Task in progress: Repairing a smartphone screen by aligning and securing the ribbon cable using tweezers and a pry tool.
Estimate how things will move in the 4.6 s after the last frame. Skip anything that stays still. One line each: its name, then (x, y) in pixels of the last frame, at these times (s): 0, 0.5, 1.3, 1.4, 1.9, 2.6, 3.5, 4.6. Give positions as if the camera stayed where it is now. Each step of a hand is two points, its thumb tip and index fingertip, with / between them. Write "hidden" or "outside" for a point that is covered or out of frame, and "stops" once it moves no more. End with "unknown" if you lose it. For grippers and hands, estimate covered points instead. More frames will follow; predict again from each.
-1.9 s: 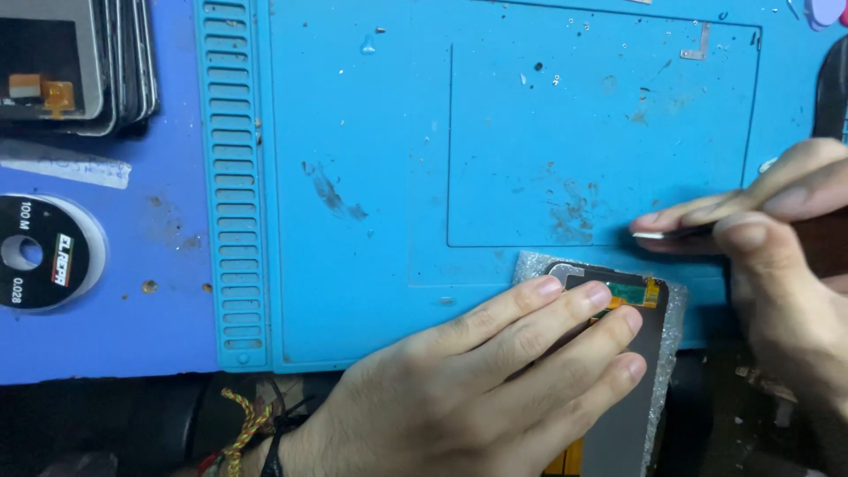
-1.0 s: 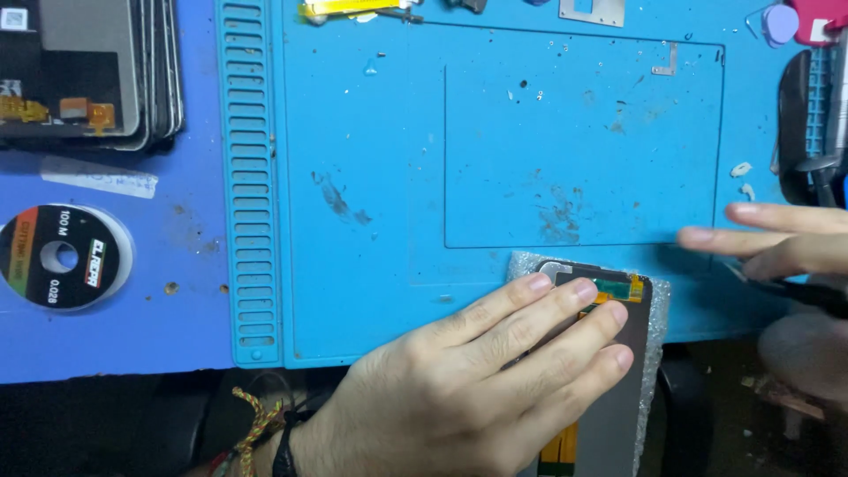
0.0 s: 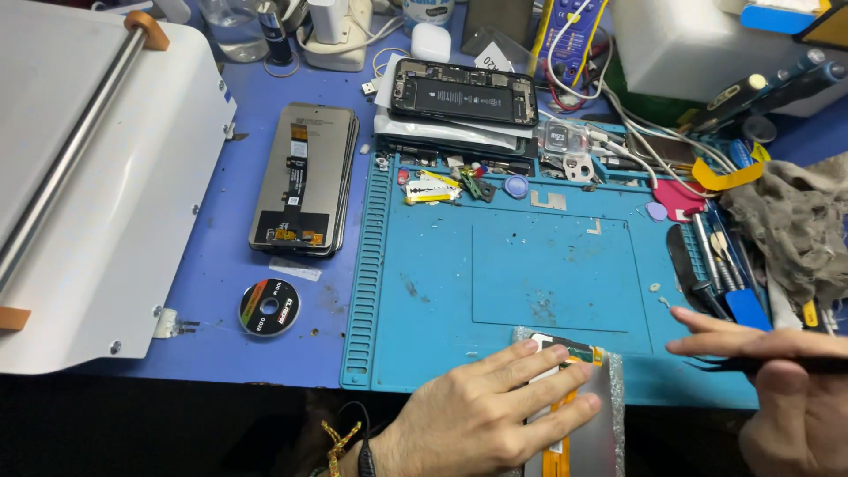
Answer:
black tweezers: (762, 363) (659, 285) (649, 317) (645, 322) (624, 330) (634, 337) stops
left hand: (561, 415)/(591, 402) (565, 403)/(595, 399) (563, 383)/(579, 374) stops
right hand: (787, 368)/(754, 353) (615, 307)/(621, 290) (601, 321)/(610, 324) (599, 322)/(600, 332) (612, 330)/(617, 322) (605, 328)/(597, 340) (608, 327)/(602, 337) (601, 328)/(598, 339)

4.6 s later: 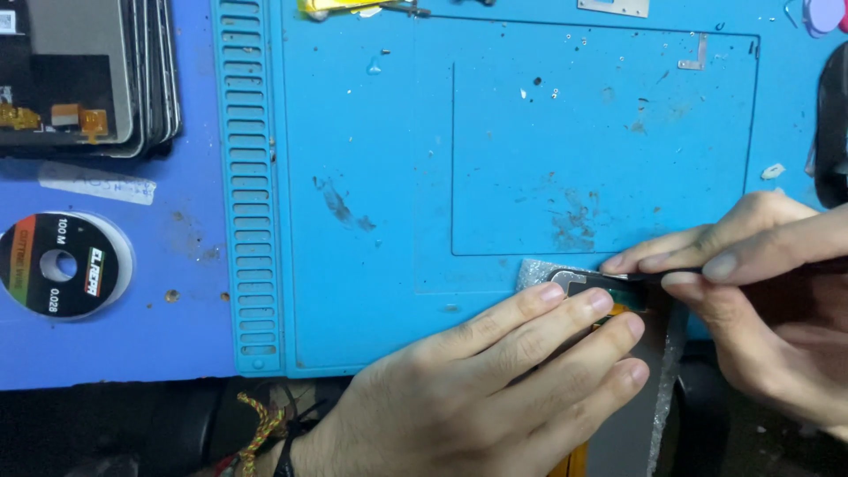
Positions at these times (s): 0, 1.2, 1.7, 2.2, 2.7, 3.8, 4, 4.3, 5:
black tweezers: (735, 278) (744, 273) (756, 271) (748, 261) (739, 269) (748, 271) (752, 269) (739, 282) (735, 282)
right hand: (675, 258)/(662, 271) (670, 257)/(654, 267) (676, 257)/(663, 270) (703, 266)/(729, 243) (687, 263)/(690, 263) (700, 267)/(727, 237) (692, 253)/(681, 257) (679, 262)/(656, 273) (679, 261)/(663, 275)

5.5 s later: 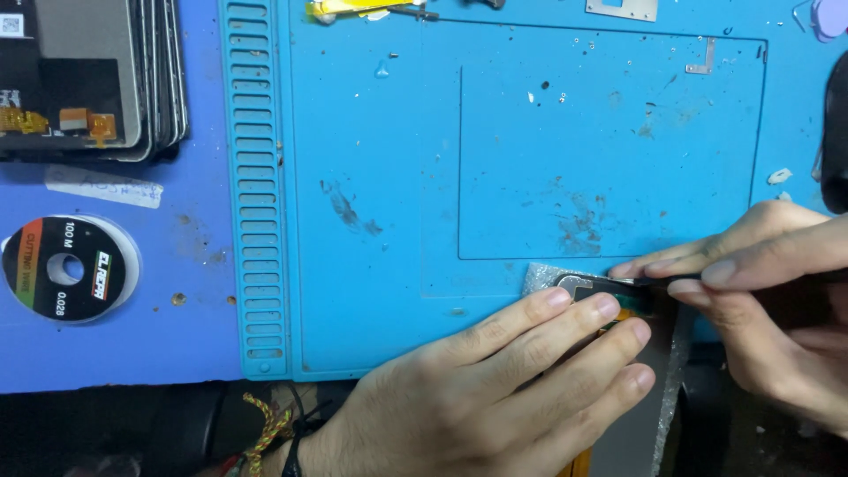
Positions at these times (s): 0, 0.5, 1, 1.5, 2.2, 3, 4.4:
black tweezers: (742, 289) (751, 292) (762, 289) (771, 291) (774, 291) (775, 283) (802, 263)
left hand: (606, 392)/(638, 378) (613, 392)/(639, 379) (609, 395)/(639, 379) (616, 393)/(642, 381) (610, 399)/(641, 382) (612, 397)/(642, 385) (609, 404)/(694, 403)
right hand: (682, 266)/(662, 278) (685, 266)/(666, 281) (676, 270)/(672, 285) (680, 271)/(680, 285) (682, 271)/(684, 289) (681, 270)/(679, 284) (705, 284)/(717, 281)

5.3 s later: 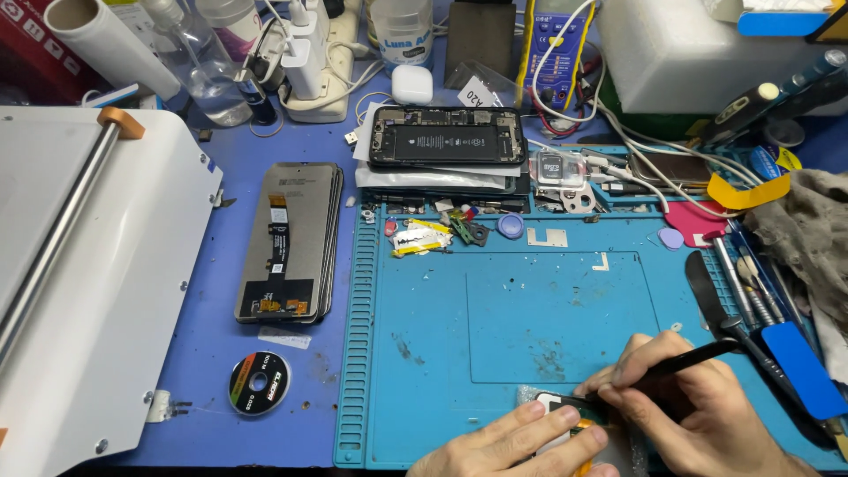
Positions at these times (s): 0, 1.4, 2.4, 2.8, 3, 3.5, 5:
black tweezers: (656, 371) (707, 468) (754, 427) (727, 428) (673, 409) (648, 407) (645, 399)
left hand: outside/(609, 462) outside/(613, 472) outside/(603, 462) (561, 471)/(590, 454) (572, 474)/(592, 458) (575, 471)/(595, 450) (561, 466)/(583, 452)
right hand: (615, 387)/(618, 385) outside/(667, 419) (696, 426)/(722, 415) (688, 425)/(675, 423) (626, 398)/(635, 403) (636, 401)/(648, 404) (625, 393)/(634, 393)

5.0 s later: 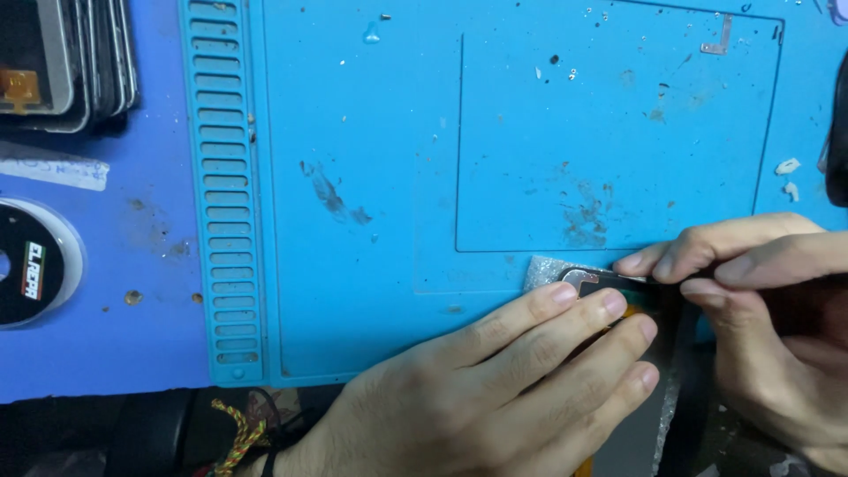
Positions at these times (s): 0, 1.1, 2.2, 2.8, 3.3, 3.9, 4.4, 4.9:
black tweezers: (749, 289) (781, 291) (777, 290) (792, 288) (829, 274) (820, 263) (808, 271) (815, 272)
left hand: (620, 408)/(649, 377) (633, 409)/(666, 382) (629, 409)/(661, 386) (624, 410)/(659, 388) (602, 402)/(674, 362) (610, 404)/(686, 378) (613, 391)/(697, 385) (611, 384)/(706, 394)
right hand: (710, 273)/(728, 277) (701, 276)/(713, 288) (694, 268)/(671, 269) (697, 278)/(711, 292) (698, 269)/(716, 288) (701, 271)/(719, 283) (695, 273)/(709, 287) (702, 277)/(722, 289)

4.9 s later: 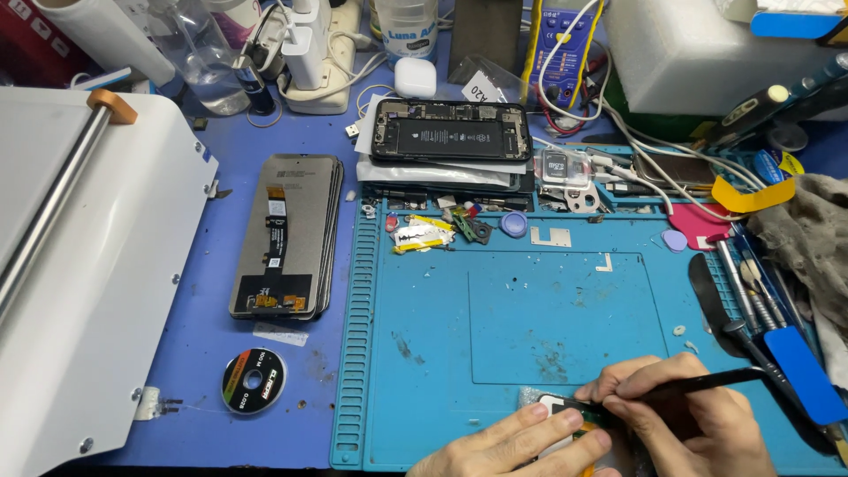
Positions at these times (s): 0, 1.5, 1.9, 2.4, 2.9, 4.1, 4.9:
black tweezers: (669, 388) (678, 393) (665, 402) (665, 410) (663, 404) stops
left hand: (569, 470)/(614, 464) outside/(605, 467) (572, 473)/(595, 461) (573, 475)/(593, 459) (569, 472)/(587, 461) stops
right hand: (616, 397)/(623, 402) (612, 409)/(627, 399) (610, 409)/(629, 402) (619, 400)/(609, 398) (621, 394)/(618, 397) (613, 393)/(606, 395) (613, 393)/(607, 395)

